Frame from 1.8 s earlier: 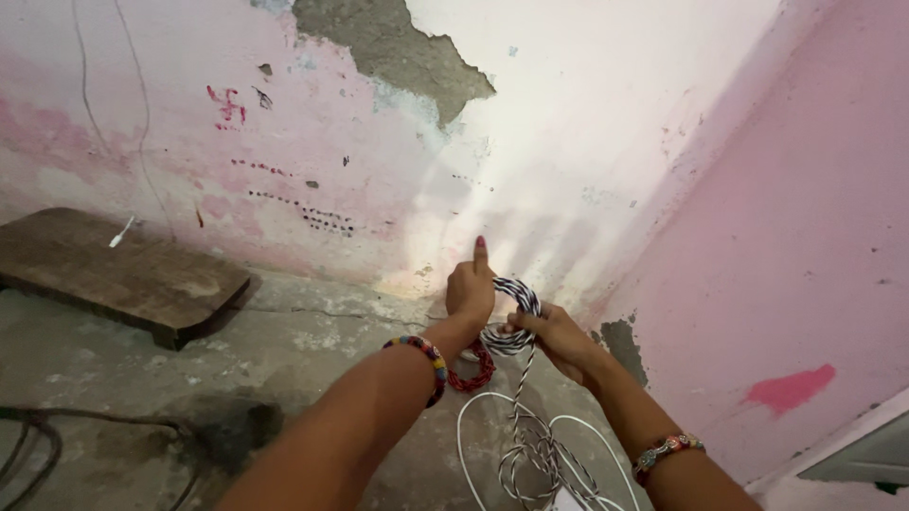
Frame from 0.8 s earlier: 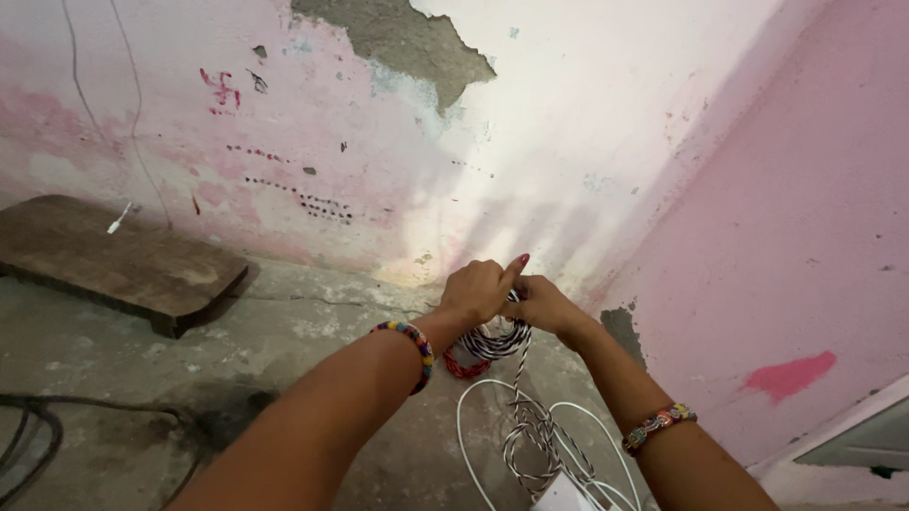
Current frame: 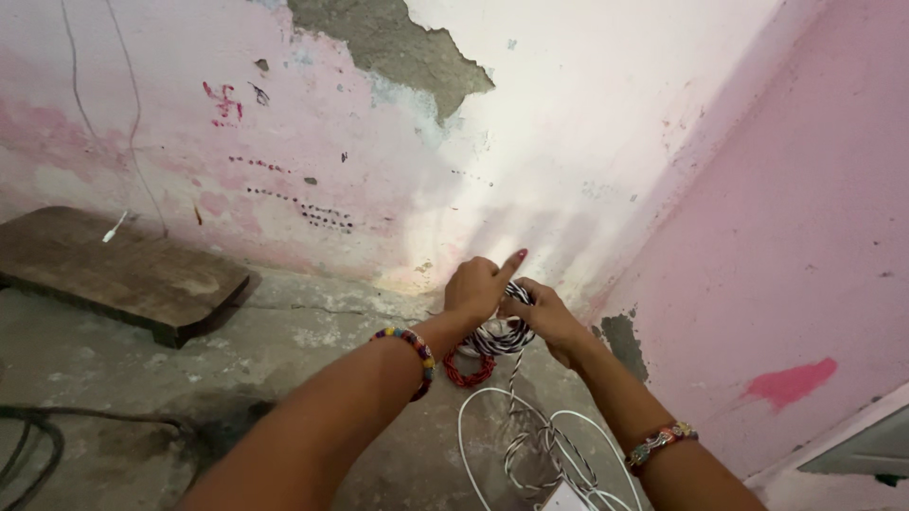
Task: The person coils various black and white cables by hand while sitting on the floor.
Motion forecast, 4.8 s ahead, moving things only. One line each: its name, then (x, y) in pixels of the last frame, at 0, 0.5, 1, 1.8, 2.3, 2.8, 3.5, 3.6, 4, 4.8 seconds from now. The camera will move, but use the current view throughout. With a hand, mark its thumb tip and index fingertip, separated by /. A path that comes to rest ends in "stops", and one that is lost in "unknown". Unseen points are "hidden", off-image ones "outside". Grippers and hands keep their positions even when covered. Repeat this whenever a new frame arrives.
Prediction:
black and white twisted cable: (501, 321) (498, 334) (493, 337) (502, 342) (507, 322) (513, 307) (510, 313) (516, 304) (521, 293) (515, 308)
left hand: (525, 256)/(497, 301) (531, 278)/(495, 318) (528, 308)/(498, 319) (524, 314)/(501, 329) (528, 282)/(513, 307) (501, 248)/(506, 293) (515, 244)/(500, 288) (510, 238)/(501, 279) (484, 240)/(499, 271) (514, 232)/(505, 281)
right hand: (501, 305)/(498, 295) (511, 316)/(512, 302) (514, 332)/(512, 321) (514, 325)/(518, 323) (519, 302)/(511, 305) (526, 303)/(530, 309) (515, 298)/(521, 294) (519, 296)/(524, 299) (531, 292)/(526, 286) (509, 287)/(515, 277)

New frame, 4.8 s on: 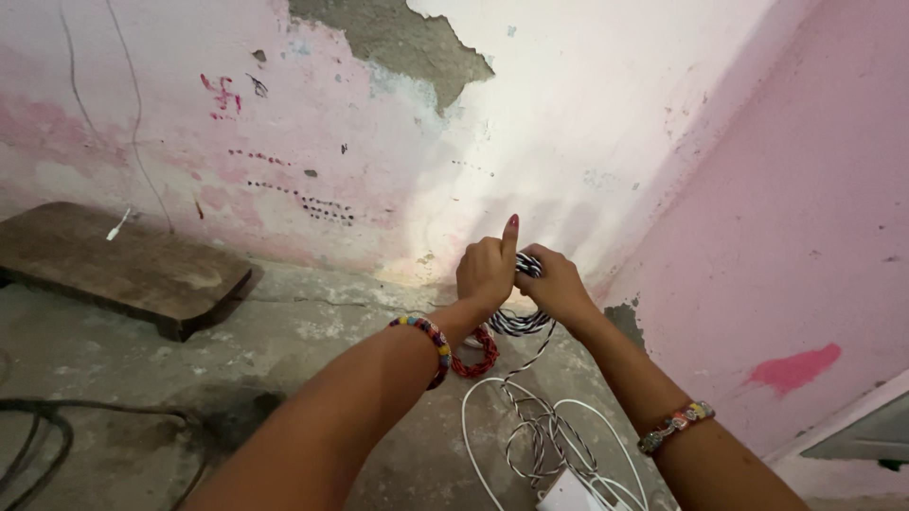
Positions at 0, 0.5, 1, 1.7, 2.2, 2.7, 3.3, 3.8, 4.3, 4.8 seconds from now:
black and white twisted cable: (518, 297) (517, 284) (522, 308) (514, 280) (514, 296) (512, 314) (515, 291) (528, 309) (515, 298) (530, 286)
left hand: (516, 220)/(508, 270) (479, 218)/(495, 266) (545, 249)/(517, 287) (467, 218)/(489, 261) (470, 228)/(500, 271) (532, 241)/(513, 282) (487, 223)/(495, 272) (545, 246)/(526, 280) (526, 235)/(500, 279) (492, 230)/(514, 276)
right hand: (512, 276)/(518, 265) (523, 279)/(529, 291) (529, 287)/(536, 284) (517, 284)/(516, 288) (518, 279)/(521, 287) (510, 295)/(521, 280) (515, 292)/(515, 283) (522, 283)/(529, 276) (517, 301)/(518, 298) (530, 272)/(532, 277)

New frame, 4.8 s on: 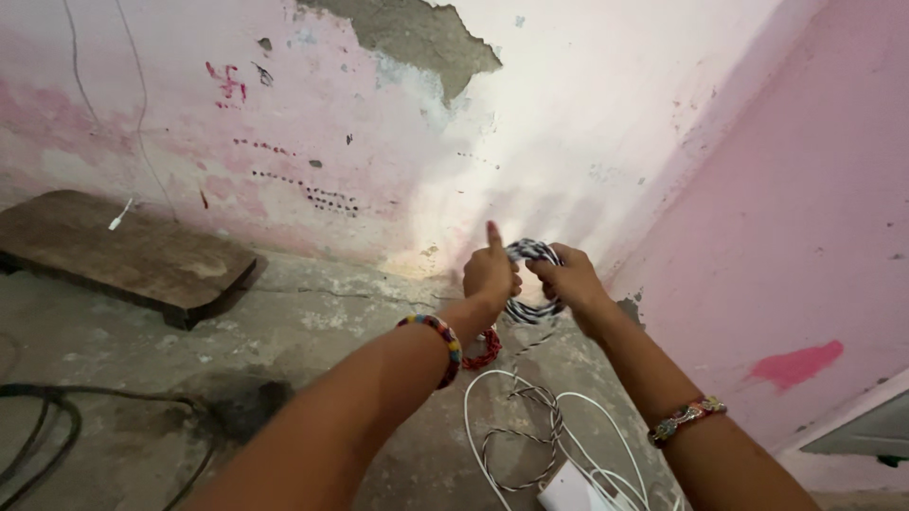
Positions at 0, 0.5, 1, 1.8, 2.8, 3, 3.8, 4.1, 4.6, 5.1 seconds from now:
black and white twisted cable: (531, 281) (528, 298) (525, 293) (524, 303) (529, 308) (521, 305) (529, 267) (532, 279) (527, 295) (528, 269)
left hand: (494, 224)/(515, 271) (550, 232)/(530, 272) (534, 221)/(516, 270) (535, 225)/(520, 268) (550, 237)/(534, 276) (549, 235)/(522, 281) (496, 196)/(507, 245) (493, 207)/(517, 253) (556, 227)/(527, 270) (530, 206)/(510, 253)
right hand: (531, 267)/(533, 272) (528, 281)/(537, 262) (531, 290)/(528, 285) (521, 283)/(529, 272) (527, 282)/(531, 276) (521, 287)/(521, 271) (531, 272)/(528, 273) (534, 263)/(540, 267) (530, 275)/(532, 264) (529, 260)/(532, 268)

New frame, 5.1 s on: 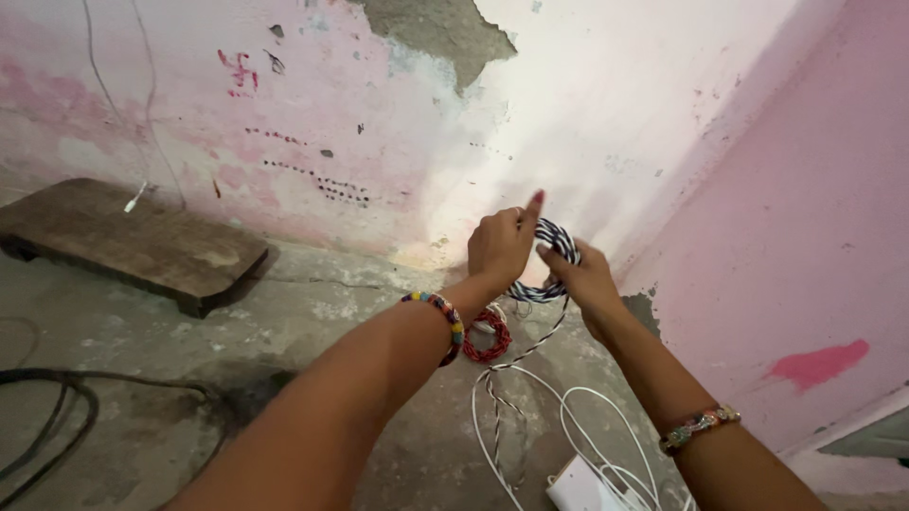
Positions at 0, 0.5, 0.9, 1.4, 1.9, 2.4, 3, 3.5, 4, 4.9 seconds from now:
black and white twisted cable: (541, 261) (546, 286) (539, 283) (529, 289) (538, 251) (555, 246) (542, 298) (541, 279) (542, 315) (509, 316)
left hand: (544, 197)/(523, 245) (586, 241)/(549, 261) (593, 253)/(538, 263) (578, 252)/(530, 272) (542, 176)/(524, 231) (515, 182)/(530, 232) (593, 247)/(550, 269) (578, 218)/(536, 260) (579, 255)/(538, 301) (550, 284)/(511, 291)
right hand: (542, 253)/(545, 260) (544, 266)/(559, 258) (550, 281)/(553, 270) (579, 256)/(574, 257) (555, 232)/(551, 240) (566, 238)/(561, 242) (554, 276)/(551, 277) (548, 287)/(546, 286) (541, 297)/(542, 293) (530, 323)/(535, 314)

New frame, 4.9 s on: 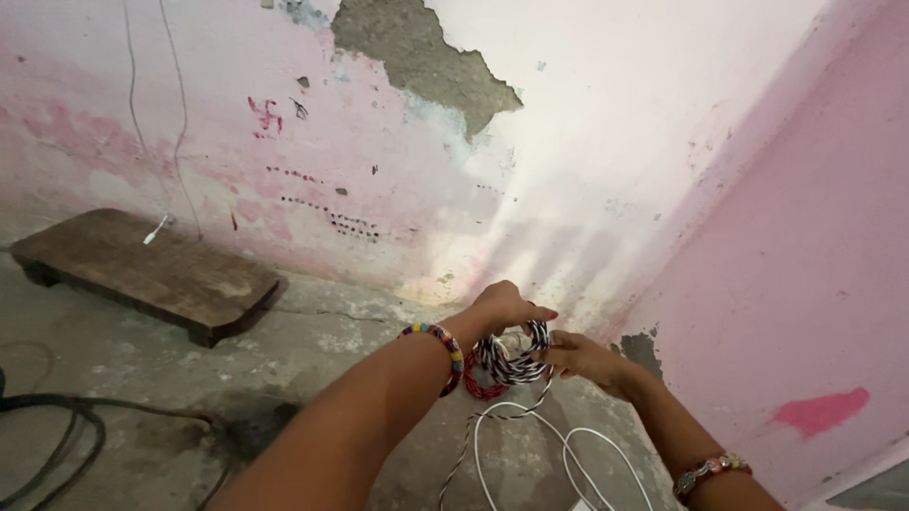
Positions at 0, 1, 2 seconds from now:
black and white twisted cable: (513, 348) (549, 337) (557, 304)
left hand: (554, 317)/(515, 323) (586, 300)/(555, 314) (585, 271)/(556, 290)
right hand: (534, 355)/(538, 347) (550, 320)/(552, 321) (562, 308)/(558, 316)

